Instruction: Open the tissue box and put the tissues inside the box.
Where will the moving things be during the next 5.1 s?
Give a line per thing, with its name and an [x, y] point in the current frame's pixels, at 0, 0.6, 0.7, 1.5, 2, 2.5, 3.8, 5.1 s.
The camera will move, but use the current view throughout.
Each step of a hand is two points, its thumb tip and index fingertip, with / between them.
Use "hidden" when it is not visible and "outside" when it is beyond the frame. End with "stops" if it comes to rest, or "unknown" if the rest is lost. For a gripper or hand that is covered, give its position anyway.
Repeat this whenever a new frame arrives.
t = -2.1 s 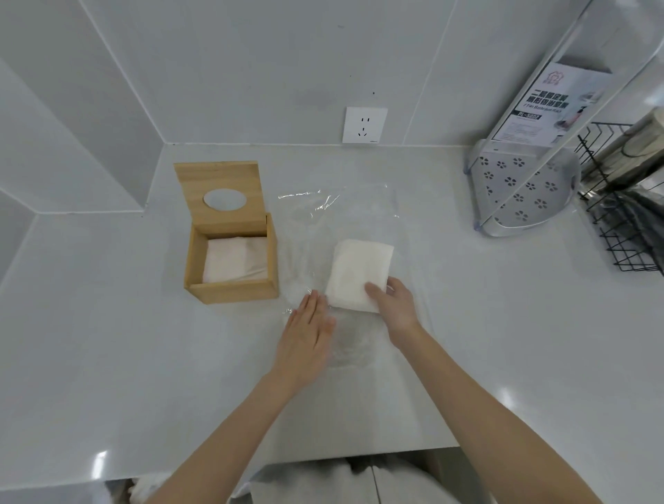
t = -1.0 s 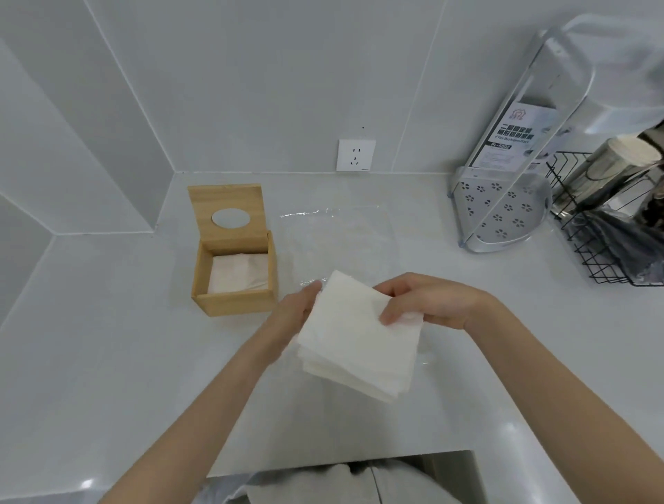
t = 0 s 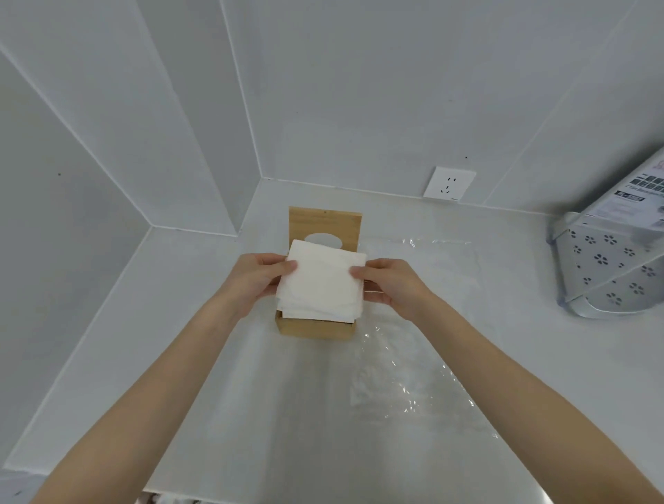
stack of white tissues: [322, 281] [319, 284] [318, 286] [322, 297] [320, 296] [321, 297] [320, 290] [320, 290]
wooden tissue box with hinged lid: [322, 270] [322, 270] [322, 270] [322, 270] [322, 270] [322, 270] [322, 270] [320, 294]
left hand: [296, 264]/[300, 263] [291, 269]/[292, 276] [293, 271]/[289, 281] [293, 280]/[287, 285] [284, 287]/[283, 278] [309, 300]/[301, 270] [288, 300]/[289, 300] [299, 312]/[292, 310]
right hand: [350, 272]/[351, 270] [347, 270]/[352, 272] [347, 271]/[353, 271] [348, 298]/[349, 300] [358, 285]/[361, 280] [350, 310]/[348, 288] [343, 324]/[357, 336] [340, 330]/[337, 327]

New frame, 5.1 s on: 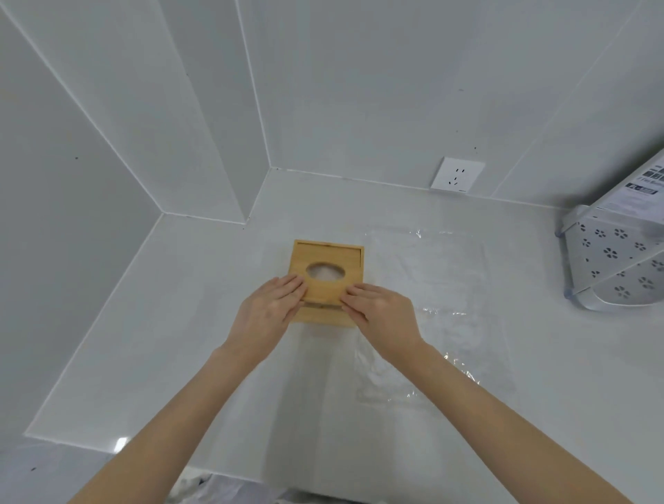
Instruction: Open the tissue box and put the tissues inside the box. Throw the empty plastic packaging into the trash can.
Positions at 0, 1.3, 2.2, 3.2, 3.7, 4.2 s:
clear plastic packaging: [431, 317] [431, 317] [445, 326] [460, 324] [463, 327] [472, 309]
left hand: [305, 296]/[298, 295] [402, 314]/[386, 294] [402, 318]/[392, 282] [393, 266]/[386, 246] [404, 262]/[403, 260] [419, 201]/[426, 215]
right hand: [345, 314]/[342, 312] [483, 303]/[483, 295] [494, 316]/[495, 314] [549, 281]/[549, 263] [556, 296]/[553, 290] [514, 284]/[510, 283]

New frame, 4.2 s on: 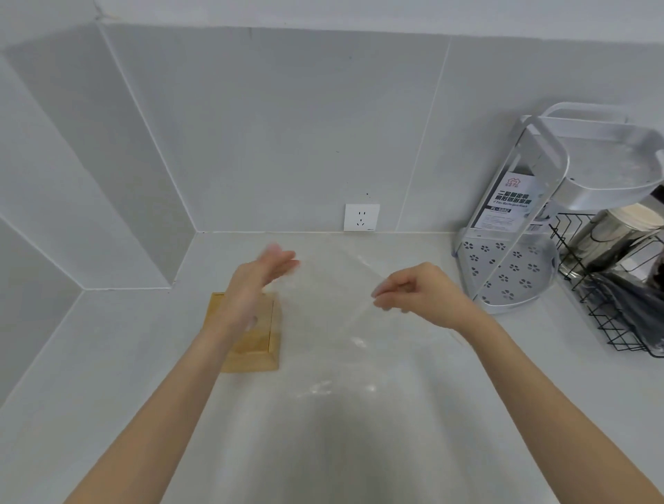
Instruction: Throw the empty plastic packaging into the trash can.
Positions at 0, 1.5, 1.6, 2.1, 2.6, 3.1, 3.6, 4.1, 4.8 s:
clear plastic packaging: [348, 327] [336, 305] [337, 300] [338, 347] [330, 357] [222, 456] outside outside outside
left hand: [281, 244]/[300, 254] [290, 311]/[300, 289] [290, 309]/[297, 293] [298, 320]/[302, 313] [282, 354]/[287, 339] [177, 481]/[174, 428] outside outside outside
right hand: [378, 300]/[373, 300] [388, 312]/[375, 299] [389, 308]/[376, 293] [375, 326]/[369, 298] [372, 335]/[367, 323] [275, 431]/[267, 394] outside outside outside

